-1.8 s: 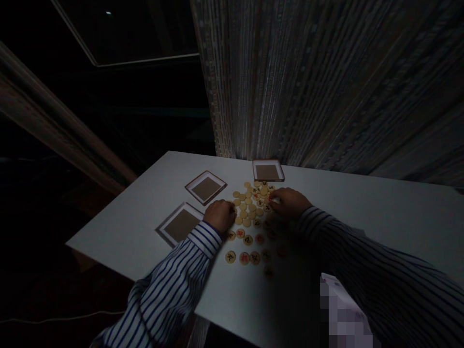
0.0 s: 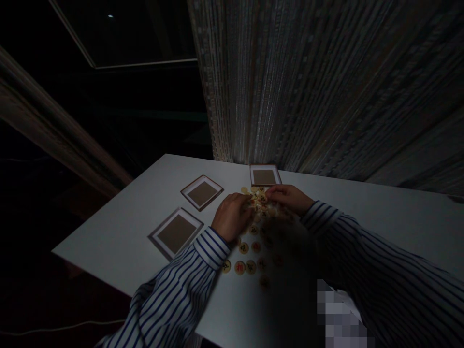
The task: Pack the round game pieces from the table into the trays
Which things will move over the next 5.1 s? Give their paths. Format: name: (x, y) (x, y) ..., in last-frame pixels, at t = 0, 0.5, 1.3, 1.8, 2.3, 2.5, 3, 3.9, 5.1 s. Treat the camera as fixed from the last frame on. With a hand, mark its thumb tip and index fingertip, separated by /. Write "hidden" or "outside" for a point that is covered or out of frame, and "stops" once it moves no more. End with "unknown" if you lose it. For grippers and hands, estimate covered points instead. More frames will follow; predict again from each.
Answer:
round wooden game piece with black character: (250, 203) (278, 212) hidden hidden hidden hidden hidden hidden hidden
round wooden game piece with red character: hidden hidden hidden (284, 207) (295, 207) (299, 211) (292, 202) hidden hidden
left hand: (252, 209)/(252, 200) (279, 217)/(279, 208) (293, 230)/(286, 229) (288, 213)/(286, 203) (298, 210)/(294, 206) (298, 210)/(292, 210) (294, 212)/(284, 210) (243, 196)/(242, 192) (255, 209)/(257, 204)
right hand: (263, 196)/(265, 199) (283, 207)/(285, 211) (288, 211)/(290, 209) (292, 202)/(288, 205) (304, 199)/(301, 203) (310, 197)/(309, 201) (289, 190)/(285, 190) (281, 193)/(280, 194) (273, 204)/(272, 206)

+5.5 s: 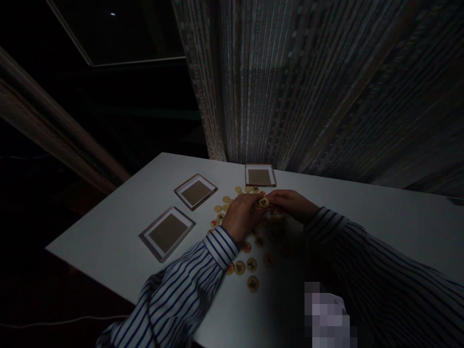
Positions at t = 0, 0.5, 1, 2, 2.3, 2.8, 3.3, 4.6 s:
round wooden game piece with black character: (264, 202) (274, 193) hidden hidden hidden hidden hidden hidden
round wooden game piece with black character: hidden hidden hidden (225, 191) (214, 199) (210, 203) (210, 208) (210, 208)
round wooden game piece with red character: hidden hidden hidden hidden hidden (252, 199) (263, 206) (353, 259)
left hand: (265, 209)/(264, 199) (267, 208)/(262, 207) (263, 208)/(259, 205) (223, 194)/(225, 190) (213, 203)/(214, 201) (209, 209)/(212, 209) (249, 210)/(252, 210) unknown
right hand: (265, 200)/(265, 204) (278, 194)/(278, 198) (277, 193)/(276, 196) (255, 199)/(255, 200) (252, 201)/(252, 202) (253, 200)/(254, 200) (262, 213)/(260, 202) (360, 272)/(354, 265)

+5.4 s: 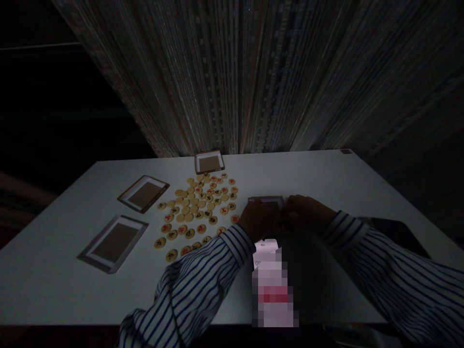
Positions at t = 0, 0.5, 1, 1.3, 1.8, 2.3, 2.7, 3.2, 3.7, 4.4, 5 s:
round wooden game piece with red character: hidden hidden hidden hidden hidden hidden (212, 184) (257, 201) (270, 198) (278, 204) hidden
left hand: (276, 217)/(273, 222) (273, 217)/(270, 223) (272, 218)/(269, 219) (213, 196)/(219, 196) (195, 191)/(199, 193) (198, 189)/(199, 192) (211, 191)/(211, 185) (257, 208)/(257, 201) (270, 201)/(271, 199) (266, 203)/(267, 203) (258, 204)/(259, 202)
right hand: (286, 219)/(282, 217) (287, 220)/(283, 220) (285, 213)/(279, 210) (259, 202)/(254, 202) (226, 193)/(223, 193) (234, 195)/(230, 193) (245, 188)/(241, 188) (260, 205)/(260, 204) (275, 203)/(270, 200) (282, 209)/(277, 206) (281, 211)/(280, 209)

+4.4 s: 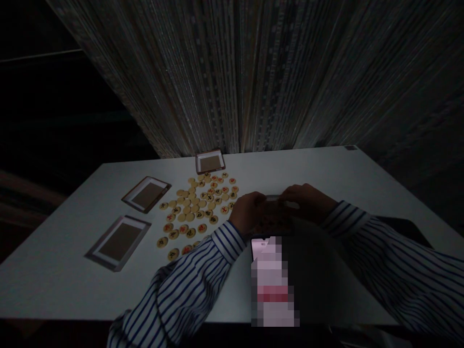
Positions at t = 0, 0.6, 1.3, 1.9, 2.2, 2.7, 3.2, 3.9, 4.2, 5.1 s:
round wooden game piece with red character: hidden hidden hidden hidden hidden hidden hidden (224, 189) (224, 191) (272, 205)
left hand: (266, 202)/(267, 202) (258, 203)/(259, 202) (252, 204)/(253, 203) (194, 205)/(196, 206) (164, 218)/(168, 218) (163, 227)/(169, 223) (181, 213)/(189, 209) (193, 202)/(199, 199) (208, 194)/(213, 192) (249, 209)/(252, 209)
right hand: (283, 208)/(278, 205) (283, 210)/(281, 208) (284, 210)/(280, 208) (277, 205)/(271, 203) (263, 208)/(258, 207) (261, 210)/(255, 209) (233, 190)/(231, 189) (225, 191)/(224, 190) (224, 193)/(222, 190) (273, 209)/(272, 208)

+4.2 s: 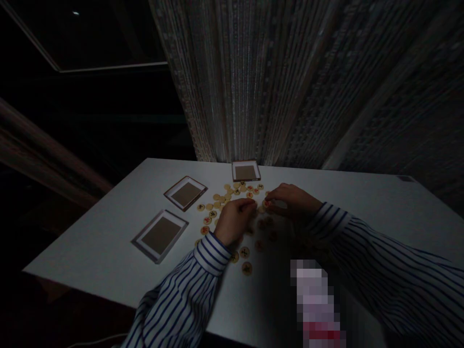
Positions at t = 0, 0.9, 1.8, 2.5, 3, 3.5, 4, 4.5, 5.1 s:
round wooden game piece with red character: (268, 204) (314, 228) hidden hidden hidden hidden hidden hidden hidden
round wooden game piece with red character: hidden (276, 194) (276, 194) (275, 191) (310, 208) (321, 212) (308, 215) hidden hidden
left hand: (255, 205)/(257, 203) (296, 229)/(296, 228) (288, 221)/(287, 221) (272, 193)/(272, 197) (309, 212)/(306, 204) (315, 215)/(314, 213) (303, 214)/(303, 215) (294, 222)/(292, 218) (293, 226)/(292, 223)
right hand: (269, 207)/(265, 202) (317, 232)/(314, 231) (321, 234)/(319, 237) (327, 229)/(315, 222) (321, 214)/(316, 214) (324, 214)/(319, 215) (310, 221)/(304, 217) (309, 230)/(310, 232) (308, 233)/(304, 233)

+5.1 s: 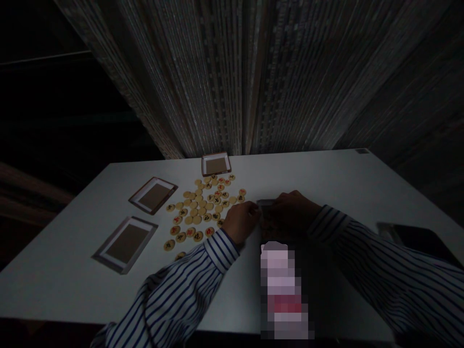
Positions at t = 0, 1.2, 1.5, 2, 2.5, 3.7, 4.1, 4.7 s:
round wooden game piece with red character: (229, 236) (229, 236) (229, 236) (229, 236) (229, 236) (236, 231) (257, 232) hidden
left hand: (258, 212)/(259, 209) (238, 214)/(244, 212) (204, 222)/(207, 223) (197, 220)/(200, 224) (186, 230)/(191, 221) (227, 235)/(232, 230) (254, 239)/(260, 238) (254, 232)/(254, 224)
right hand: (274, 216)/(272, 216) (289, 212)/(281, 211) (282, 207)/(275, 204) (267, 200)/(266, 202) (276, 207)/(271, 207) (241, 236)/(237, 235) (263, 245)/(251, 236) unknown

